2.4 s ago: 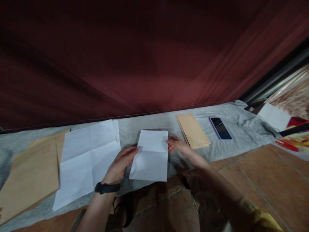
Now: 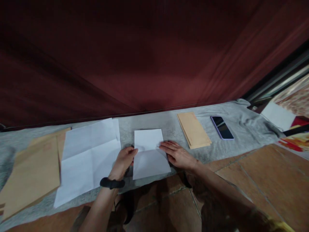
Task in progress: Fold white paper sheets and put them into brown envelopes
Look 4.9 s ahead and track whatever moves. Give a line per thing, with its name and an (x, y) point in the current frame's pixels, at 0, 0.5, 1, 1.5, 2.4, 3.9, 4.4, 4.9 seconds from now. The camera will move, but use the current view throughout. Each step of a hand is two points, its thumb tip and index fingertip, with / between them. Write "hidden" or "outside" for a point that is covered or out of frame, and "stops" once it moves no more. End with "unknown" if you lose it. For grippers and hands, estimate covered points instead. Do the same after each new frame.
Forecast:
folded white paper sheet: (150, 151) (149, 152) (150, 151) (150, 151) (150, 151) (148, 141) stops
left hand: (141, 150)/(136, 154) (140, 149)/(136, 154) (137, 149)/(135, 152) (130, 157)/(140, 150) (133, 160)/(140, 152) (138, 149)/(137, 154) stops
right hand: (169, 155)/(158, 148) (168, 160)/(158, 152) (167, 157)/(159, 151) (167, 156)/(159, 151) (167, 154)/(159, 150) (163, 145)/(162, 146) stops

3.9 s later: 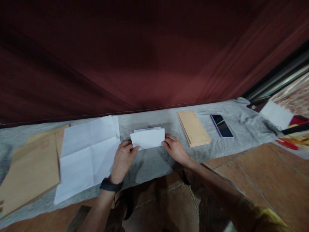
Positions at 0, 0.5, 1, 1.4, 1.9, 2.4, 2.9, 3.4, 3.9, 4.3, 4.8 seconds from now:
right hand: (163, 143)/(162, 144) (162, 141)/(162, 143) (163, 142)/(163, 142) (163, 142)/(163, 142) (163, 142)/(163, 142) (163, 142)/(163, 141) (163, 142)/(160, 134) stops

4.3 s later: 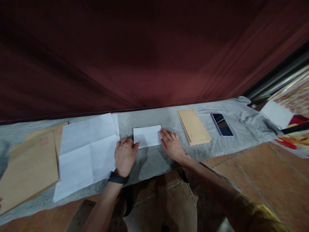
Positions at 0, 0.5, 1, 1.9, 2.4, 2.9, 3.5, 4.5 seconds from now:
left hand: (137, 143)/(134, 147) (137, 143)/(134, 148) (137, 144)/(132, 140) (161, 155)/(159, 142) (161, 155)/(159, 142) (161, 156)/(159, 143) (161, 156)/(158, 143) (159, 157)/(154, 143)
right hand: (162, 141)/(160, 132) (162, 141)/(160, 132) (162, 141)/(160, 132) (162, 141)/(160, 133) (162, 141)/(159, 132) (161, 141)/(159, 132) (159, 143)/(156, 134) (155, 148)/(153, 137)

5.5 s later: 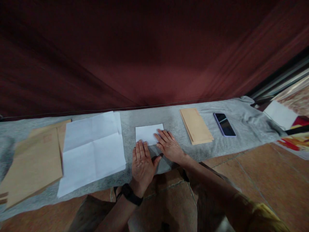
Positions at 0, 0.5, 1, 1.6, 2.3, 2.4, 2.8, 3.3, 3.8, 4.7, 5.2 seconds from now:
folded white paper sheet: (150, 135) (149, 135) (149, 135) (149, 136) (149, 136) (149, 136) (150, 135) (150, 135) (151, 134) (161, 137) (162, 146)
left hand: (159, 156)/(145, 143) (158, 155)/(145, 143) (158, 156)/(152, 142) (161, 154)/(155, 141) (161, 155)/(160, 142) (161, 155)/(160, 142) (161, 155)/(160, 142) (163, 153)/(161, 143) (162, 142)/(163, 136) (145, 126)/(141, 128) (151, 134)/(150, 133)
right hand: (158, 145)/(155, 136) (156, 143)/(154, 133) (156, 140)/(153, 131) (155, 139)/(153, 130) (159, 135)/(158, 126) (160, 135)/(159, 126) (163, 132)/(162, 124) (164, 128)/(165, 121) (168, 128)/(165, 121) (173, 117)/(160, 121) (162, 129)/(160, 130)

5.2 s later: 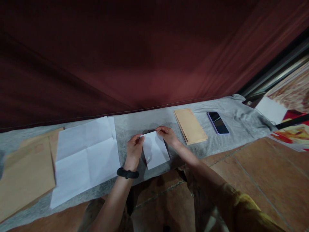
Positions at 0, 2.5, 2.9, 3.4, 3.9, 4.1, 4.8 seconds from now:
folded white paper sheet: (155, 149) (152, 142) (149, 129) stops
brown envelope with red print: (27, 177) outside (119, 134) (133, 135) (136, 149) (138, 151) (135, 153)
left hand: (145, 137)/(145, 136) (31, 159)/(11, 173) (126, 144)/(121, 144) (132, 143)/(127, 141) (148, 161)/(136, 132) (151, 165)/(144, 135) (150, 159)/(146, 133)
right hand: (156, 131)/(155, 132) (159, 138)/(157, 134) (154, 132)/(150, 133) (155, 137)/(155, 136) (157, 141)/(156, 138) (157, 142)/(155, 139) (157, 139)/(155, 140)

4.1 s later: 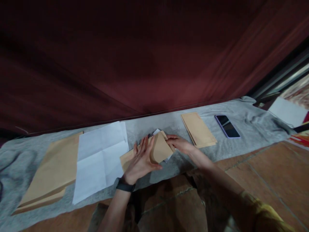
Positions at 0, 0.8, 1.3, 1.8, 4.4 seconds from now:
left hand: (160, 168)/(153, 138) (159, 162)/(155, 136) (159, 162)/(158, 139) (158, 163)/(159, 140) (152, 162)/(154, 140)

